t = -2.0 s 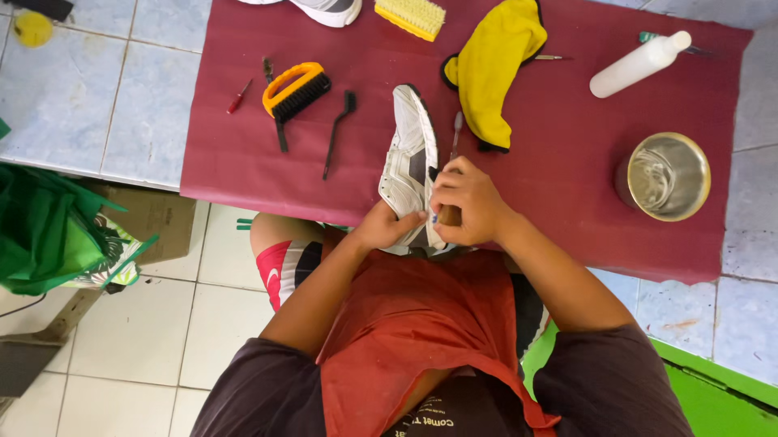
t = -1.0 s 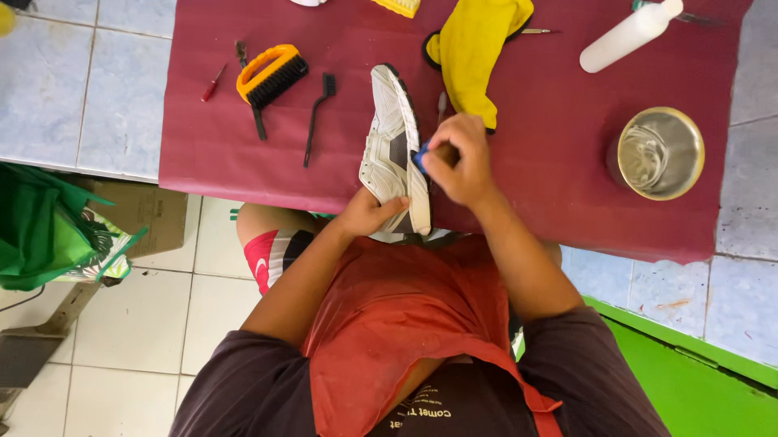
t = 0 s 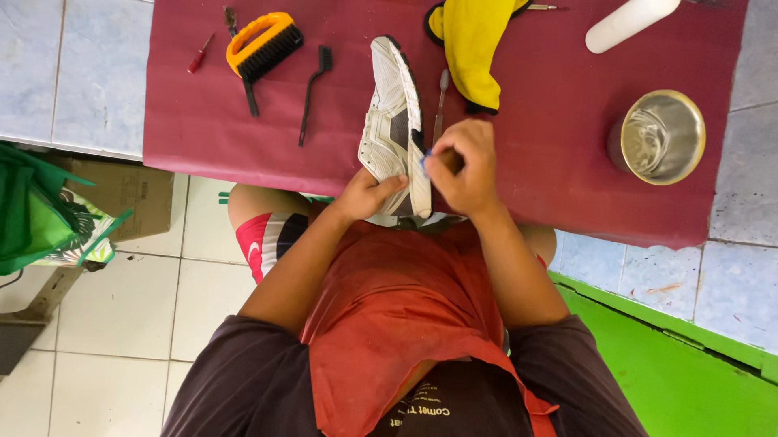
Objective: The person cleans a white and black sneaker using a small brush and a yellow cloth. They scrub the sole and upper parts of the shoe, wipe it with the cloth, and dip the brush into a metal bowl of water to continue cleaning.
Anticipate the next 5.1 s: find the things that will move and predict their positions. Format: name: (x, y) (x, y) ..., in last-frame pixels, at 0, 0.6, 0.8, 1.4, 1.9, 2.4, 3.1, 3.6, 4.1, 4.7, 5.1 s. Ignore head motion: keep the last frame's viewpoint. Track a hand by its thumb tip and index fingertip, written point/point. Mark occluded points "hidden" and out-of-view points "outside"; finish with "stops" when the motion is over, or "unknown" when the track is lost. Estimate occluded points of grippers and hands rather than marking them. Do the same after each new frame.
wooden brush with blue bristles: (444, 161) (412, 222) (423, 158) (415, 216) (415, 153) (419, 126) (412, 140) (399, 67) (423, 165) (425, 197) (536, 129)
left hand: (414, 182)/(416, 182) (413, 184)/(417, 185) (414, 182)/(421, 179) (411, 177)/(416, 171) (406, 165)/(410, 162) (411, 172)/(407, 164) (412, 170)/(409, 160) (407, 173)/(405, 165) (409, 173)/(408, 162) (405, 171)/(404, 165) (413, 182)/(409, 166)
right hand: (427, 162)/(437, 162) (396, 243)/(406, 233) (404, 173)/(417, 159) (405, 247)/(410, 228) (395, 173)/(406, 159) (406, 141)/(416, 129) (400, 161)/(407, 143) (390, 99)/(397, 82) (412, 183)/(419, 167) (413, 227)/(423, 207) (588, 127)/(546, 116)

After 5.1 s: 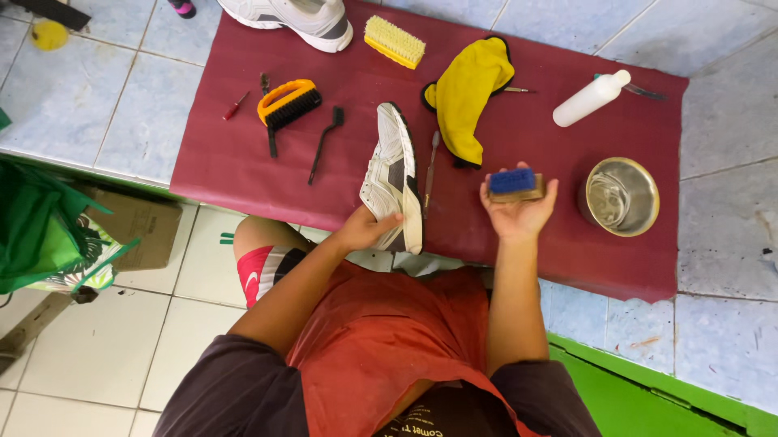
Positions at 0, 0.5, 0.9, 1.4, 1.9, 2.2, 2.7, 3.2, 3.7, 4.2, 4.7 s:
wooden brush with blue bristles: (515, 186) (523, 142) (517, 138) stops
yellow cloth: (468, 95) (468, 95) (468, 95) (475, 76) (571, 199) (509, 225) (455, 139) (473, 204) (466, 158) (458, 165) (411, 195)
clear purple toothbrush: (432, 171) (432, 171) (432, 171) (432, 171) (432, 171) (432, 171) (408, 128) (399, 110) stops
left hand: (407, 221)/(405, 209) (405, 221)/(401, 205) (407, 221)/(405, 210) (400, 223)/(407, 209) (395, 226)/(400, 215) (397, 226)/(404, 215) (400, 224)/(402, 215) (398, 225)/(401, 216) (399, 222)/(398, 224) (402, 222)/(401, 226) (401, 206)/(404, 214)
right hand: (556, 183)/(521, 172) (538, 121)/(542, 134) (504, 153)/(545, 139) (506, 66)/(501, 74) (612, 207)/(601, 210) (480, 249)/(489, 223) (422, 149)/(431, 124) (452, 225)/(454, 203) (446, 174)/(446, 153) (444, 188)/(444, 169) (404, 219)/(412, 194)

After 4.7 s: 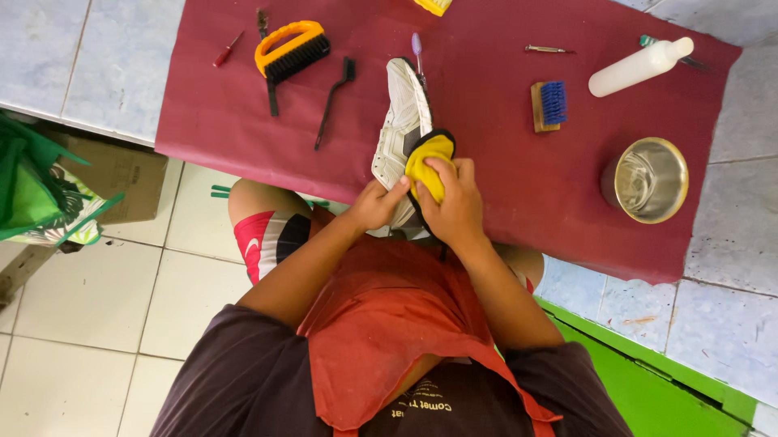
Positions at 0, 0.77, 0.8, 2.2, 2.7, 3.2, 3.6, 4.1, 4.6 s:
yellow cloth: (430, 165) (431, 150) (429, 146) (419, 84) (437, 133) (418, 78) (499, 167) (494, 58) (544, 196)
left hand: (419, 177)/(419, 184) (416, 171)/(412, 188) (416, 171)/(412, 188) (419, 160)/(413, 167) (417, 158)/(409, 170) (417, 158)/(413, 172) (420, 163)/(410, 164) (413, 161)/(396, 152) (404, 167)/(391, 152)
right hand: (420, 190)/(431, 164) (424, 164)/(439, 143) (422, 157)/(438, 137) (412, 109)/(428, 76) (426, 150)/(439, 120) (410, 99)/(424, 66) (489, 193)/(505, 167) (469, 53)/(490, 26) (521, 214)/(536, 197)

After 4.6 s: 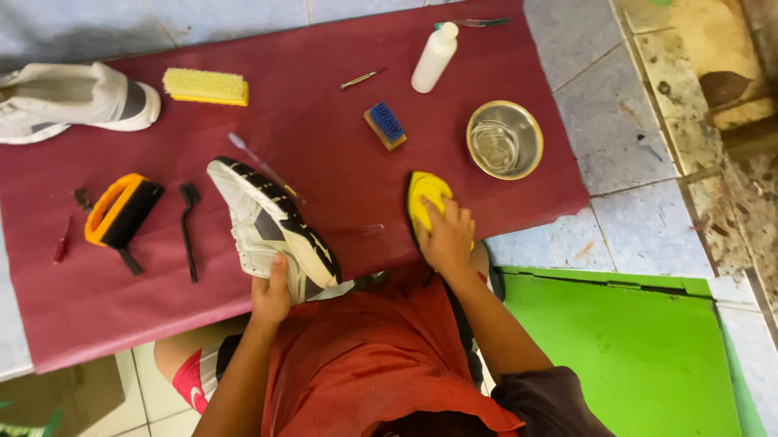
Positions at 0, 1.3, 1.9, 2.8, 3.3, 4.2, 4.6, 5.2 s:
yellow cloth: (429, 204) (307, 146) (427, 202) (312, 106) (325, 122) stops
right hand: (420, 229)/(424, 207) (297, 175)/(285, 154) (414, 230)/(418, 211) (284, 133)/(293, 92) (532, 176)/(532, 161) (485, 194)/(522, 172) (490, 190)/(519, 169) (517, 169)/(504, 168)

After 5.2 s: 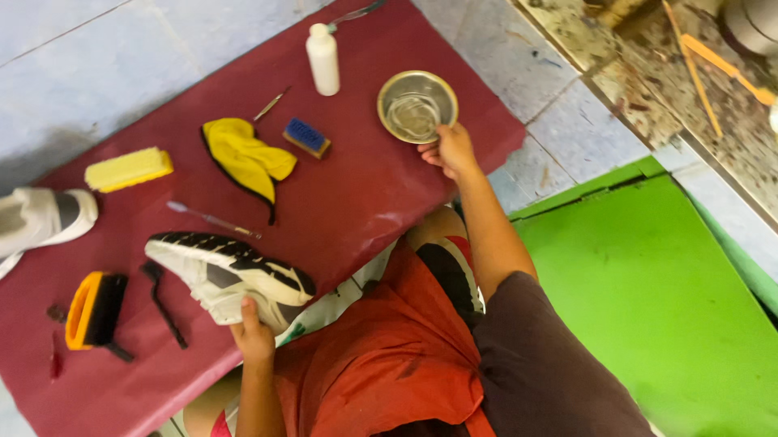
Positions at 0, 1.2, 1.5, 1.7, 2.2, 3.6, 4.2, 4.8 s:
yellow cloth: (247, 158) (247, 158) (247, 158) (247, 158) (247, 158) (250, 158) (457, 122) (387, 174)
metal bowl: (417, 107) (449, 49) (464, 23) (444, 36) (410, 33) (401, 64) stops
right hand: (437, 129)/(427, 133) (479, 87)/(469, 77) (495, 55)/(488, 49) (475, 67)/(466, 64) (435, 62)/(427, 61) (225, 183)/(204, 166) (442, 124)/(445, 104) (372, 190)/(362, 173)

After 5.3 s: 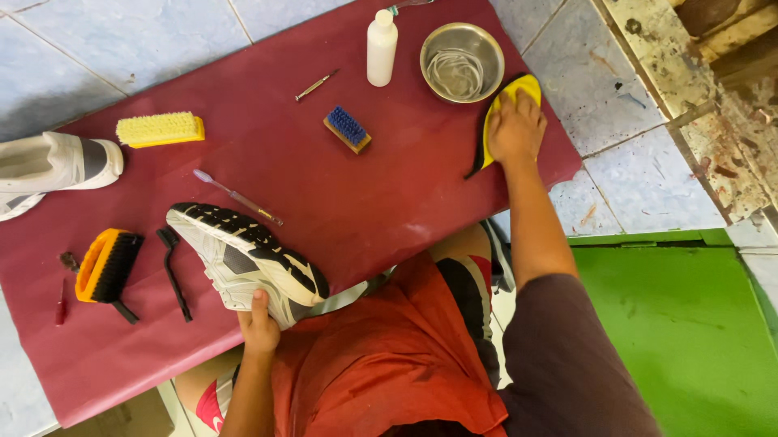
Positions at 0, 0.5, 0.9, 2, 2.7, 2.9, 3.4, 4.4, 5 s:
wooden brush with blue bristles: (348, 129) (348, 129) (348, 129) (348, 129) (348, 129) (348, 129) (348, 129) (372, 180) (257, 235)
yellow cloth: (508, 115) (427, 171) (401, 124) (314, 198) (310, 220) (349, 224) (227, 117) (223, 134) (223, 134)
left hand: (256, 292)/(238, 271) (264, 293)/(246, 271) (255, 291)/(239, 270) (274, 292)/(267, 270) (268, 292)/(269, 271) (269, 291)/(269, 270) (265, 294)/(264, 275) (279, 284)/(278, 275) (266, 280)/(288, 287)
right hand: (492, 112)/(501, 93) (409, 186)/(404, 165) (377, 129)/(375, 108) (300, 213)/(285, 198) (310, 239)/(288, 230) (347, 247)/(329, 235) (204, 117)/(193, 99) (372, 174)/(353, 173) (241, 267)/(238, 230)

